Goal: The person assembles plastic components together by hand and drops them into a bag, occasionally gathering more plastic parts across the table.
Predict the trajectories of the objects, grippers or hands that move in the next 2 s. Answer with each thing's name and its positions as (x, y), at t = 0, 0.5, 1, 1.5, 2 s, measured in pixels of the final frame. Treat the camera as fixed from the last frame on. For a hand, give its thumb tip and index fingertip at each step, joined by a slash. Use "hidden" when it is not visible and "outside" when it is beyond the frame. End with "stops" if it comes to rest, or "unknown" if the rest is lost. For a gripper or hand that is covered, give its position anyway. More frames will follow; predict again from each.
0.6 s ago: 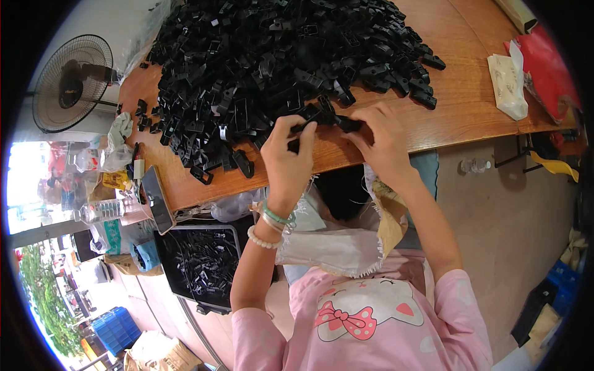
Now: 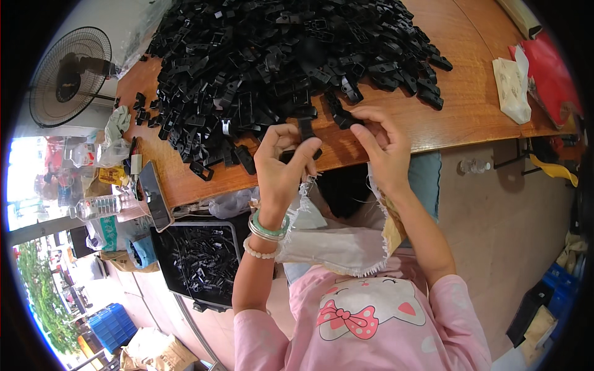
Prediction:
black plastic clip: (346, 119) (326, 148) (332, 162) hidden hidden
black plastic clip: (306, 129) (301, 140) (301, 140) (313, 146) (349, 119)
handful of small black plastic parts: (288, 156) (300, 174) (310, 194) hidden hidden
left hand: (313, 142)/(306, 137) (332, 163)/(323, 146) (334, 176)/(321, 152) (298, 120)/(294, 114) (302, 88)/(293, 92)
right hand: (351, 132)/(353, 118) (343, 155)/(341, 143) (340, 170)/(336, 141) (314, 159)/(318, 143) (354, 130)/(350, 115)

